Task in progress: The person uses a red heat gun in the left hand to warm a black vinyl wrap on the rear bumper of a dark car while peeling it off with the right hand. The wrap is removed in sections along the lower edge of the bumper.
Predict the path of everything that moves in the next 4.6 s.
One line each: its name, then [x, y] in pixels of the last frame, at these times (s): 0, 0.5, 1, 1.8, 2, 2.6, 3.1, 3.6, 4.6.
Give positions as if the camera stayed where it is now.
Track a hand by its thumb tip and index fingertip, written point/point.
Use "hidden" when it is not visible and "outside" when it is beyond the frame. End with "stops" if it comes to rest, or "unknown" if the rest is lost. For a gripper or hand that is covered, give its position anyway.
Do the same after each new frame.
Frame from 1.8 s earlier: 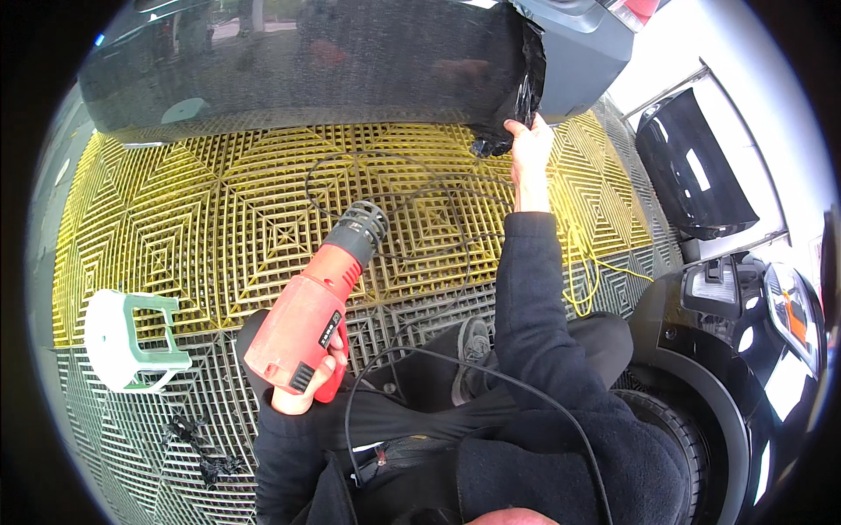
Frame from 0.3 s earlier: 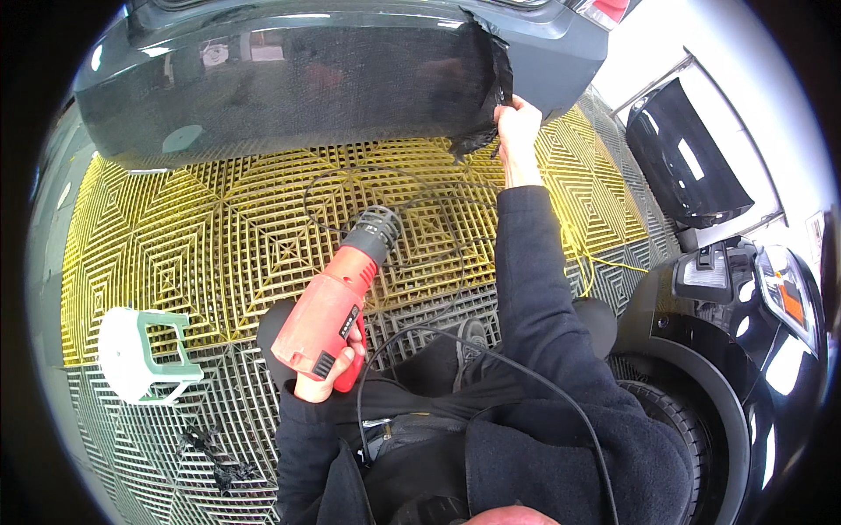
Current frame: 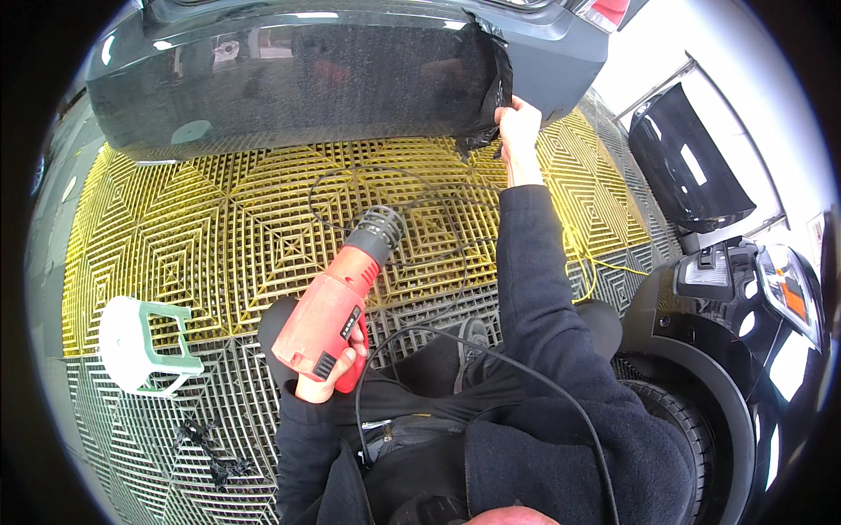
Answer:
red heat gun: [334, 307] [330, 281] [312, 288] [325, 312] [328, 297] [314, 270] [322, 287] [314, 280] [271, 282]
left hand: [358, 352]/[353, 327] [352, 325]/[348, 307] [334, 337]/[332, 313] [355, 360]/[348, 333] [356, 346]/[349, 318] [341, 321]/[335, 294] [353, 338]/[346, 314] [344, 330]/[336, 306] [306, 340]/[304, 313]
right hand: [500, 115]/[496, 97] [498, 117]/[497, 105] [500, 82]/[505, 72] [496, 81]/[496, 68] [496, 86]/[497, 74] [507, 61]/[509, 49] [499, 61]/[503, 50] [497, 65]/[503, 52] [503, 23]/[504, 25]

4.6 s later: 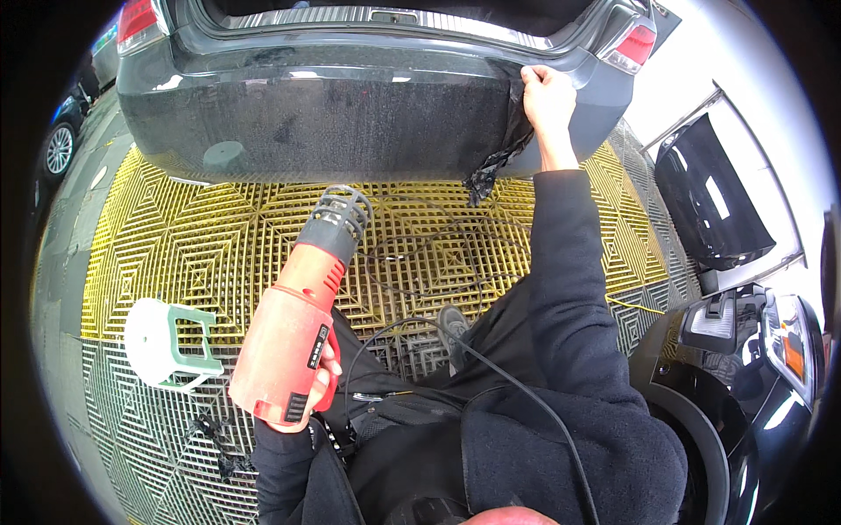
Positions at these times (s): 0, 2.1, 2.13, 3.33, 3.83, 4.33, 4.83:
red heat gun: [297, 319] [311, 328] [311, 327] [318, 315] [352, 350] [424, 366] [415, 340]
black vinyl wrap: [510, 129] [510, 125] [509, 124] [511, 121] [501, 115] [495, 124] [489, 130]
left hand: [324, 370]/[323, 348] [338, 375]/[337, 348] [337, 372]/[336, 348] [339, 353]/[344, 338] [368, 371]/[360, 358] [446, 380]/[438, 360] [417, 396]/[415, 377]
right hand: [526, 69]/[527, 70] [522, 65]/[529, 63] [522, 66]/[528, 64] [510, 65]/[514, 60] [508, 93]/[508, 93] [505, 113]/[503, 110] [503, 113]/[500, 113]

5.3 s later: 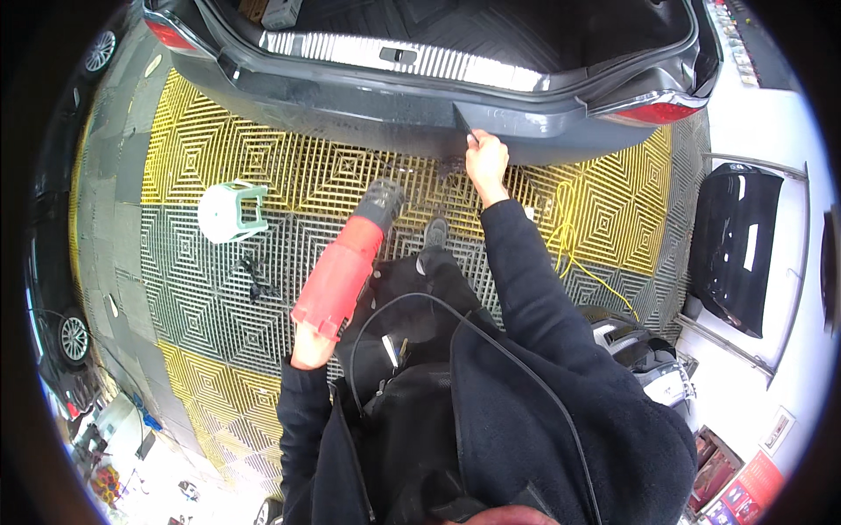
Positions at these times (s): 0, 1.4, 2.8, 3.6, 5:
red heat gun: [346, 265] [321, 275] [322, 280] [320, 277] [333, 289]
left hand: [340, 303]/[339, 288] [301, 312]/[313, 298] [301, 319]/[315, 305] [286, 312]/[307, 298] [305, 322]/[324, 303]
right hand: [471, 137]/[472, 132] [471, 124]/[469, 117] [473, 134]/[467, 126] [475, 129]/[483, 119] [476, 136]/[492, 139]

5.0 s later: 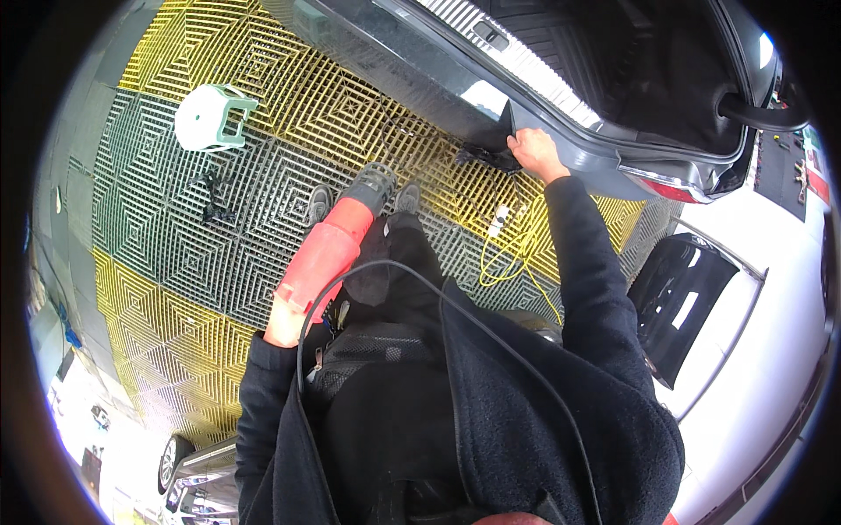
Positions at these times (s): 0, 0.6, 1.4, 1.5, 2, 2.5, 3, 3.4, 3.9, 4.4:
right hand: [510, 138]/[521, 146] [508, 110]/[519, 121] [506, 114]/[515, 120] [505, 115]/[516, 120] [505, 118]/[515, 122] [495, 112]/[519, 112] [497, 103]/[510, 113] [496, 106]/[510, 114] [496, 111]/[510, 117] [504, 119]/[519, 116]

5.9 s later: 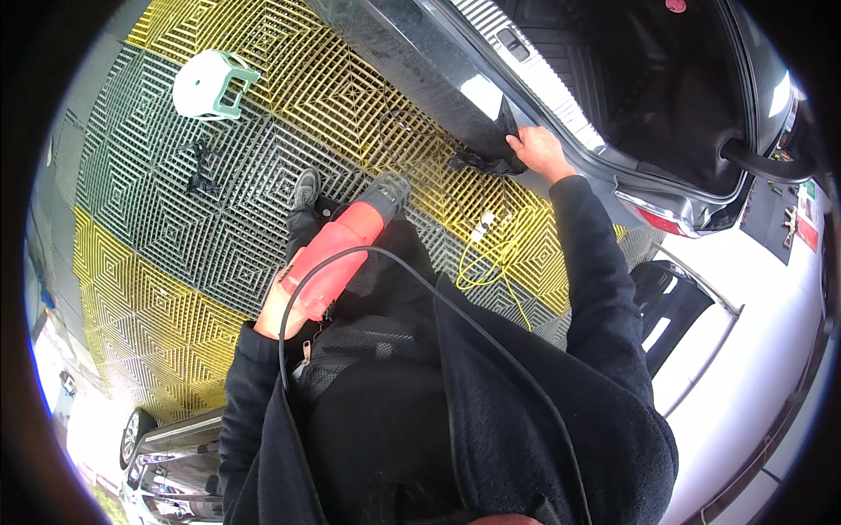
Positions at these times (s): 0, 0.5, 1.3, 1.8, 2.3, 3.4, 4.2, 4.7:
red heat gun: hidden hidden hidden [329, 162] [360, 145] [338, 149] stops
black vinyl wrap: [497, 144] [500, 142] [503, 155] [524, 163] [529, 161] [520, 150] stops
right hand: [510, 141]/[522, 142] [517, 144]/[525, 140] [504, 169]/[525, 167] [550, 175]/[547, 166] [544, 178]/[553, 187] [557, 153]/[555, 155] [563, 144]/[549, 152] [558, 140]/[546, 145]

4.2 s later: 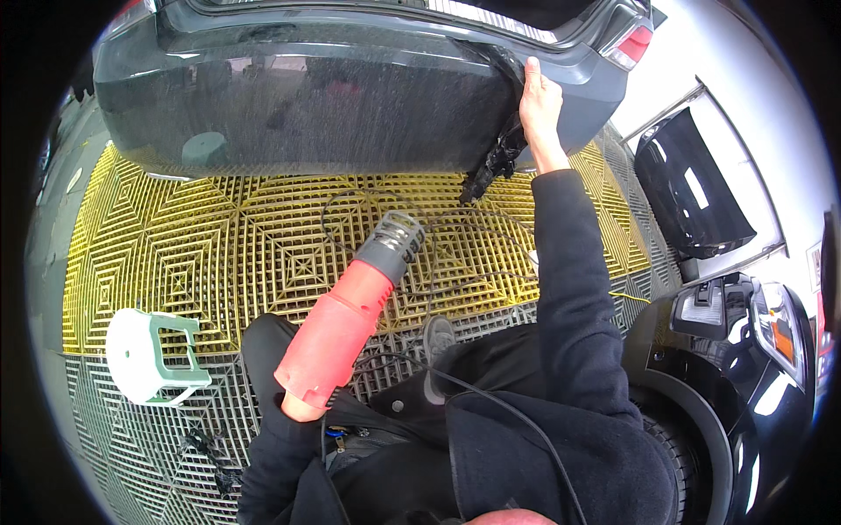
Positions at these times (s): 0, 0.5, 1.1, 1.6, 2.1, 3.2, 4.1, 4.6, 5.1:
black vinyl wrap: [509, 112] [505, 110] [498, 118] [496, 126] [510, 123] [504, 120] [507, 120] [517, 121] [515, 124]
left hand: [339, 359]/[339, 340] [342, 365]/[341, 344] [345, 366]/[345, 349] [353, 360]/[352, 342] [355, 346]/[355, 329] [350, 358]/[351, 343] [349, 358]/[350, 344] [357, 346]/[355, 331] [353, 347]/[353, 329]
right hand: [530, 58]/[527, 91] [523, 59]/[518, 89] [513, 65]/[514, 97] [511, 71]/[511, 105] [504, 110]/[536, 104] [530, 84]/[524, 114] [528, 99]/[521, 117] [523, 133]/[537, 138] [507, 135]/[530, 140]

